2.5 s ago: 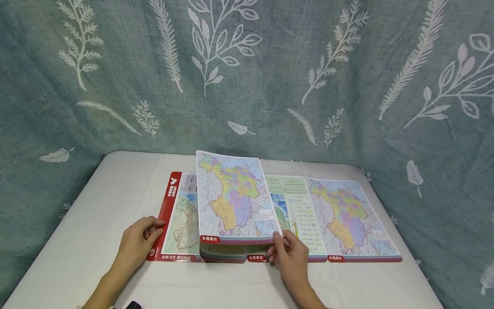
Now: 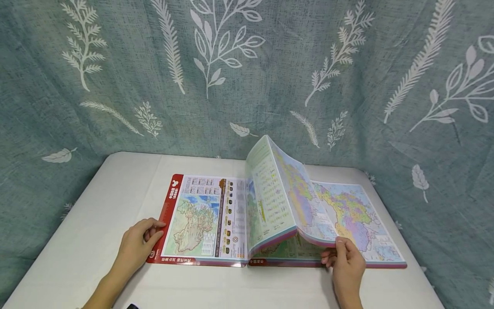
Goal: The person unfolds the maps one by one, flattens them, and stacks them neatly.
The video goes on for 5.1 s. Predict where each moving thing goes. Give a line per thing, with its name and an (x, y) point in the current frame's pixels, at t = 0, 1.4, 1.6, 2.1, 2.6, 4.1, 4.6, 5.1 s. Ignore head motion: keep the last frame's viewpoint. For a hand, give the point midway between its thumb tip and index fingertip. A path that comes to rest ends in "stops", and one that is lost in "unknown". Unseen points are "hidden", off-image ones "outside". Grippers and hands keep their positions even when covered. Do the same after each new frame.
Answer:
tri-fold map with red border: (259, 210) (271, 211) (274, 212) (277, 213) (279, 215) (284, 219) stops
right hand: (337, 236) (360, 237) (363, 238) (366, 238) (371, 240) (396, 250) (407, 253) (408, 254)

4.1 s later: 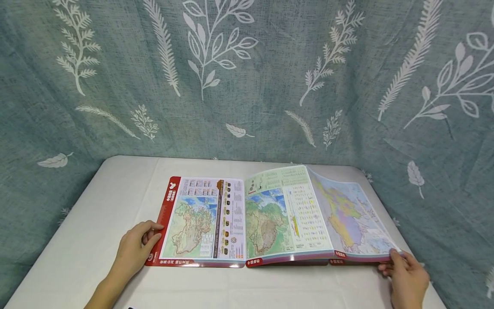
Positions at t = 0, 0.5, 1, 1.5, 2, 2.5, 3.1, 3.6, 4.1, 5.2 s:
right hand: (394, 246) (404, 249) (405, 250) (406, 251) (403, 251) stops

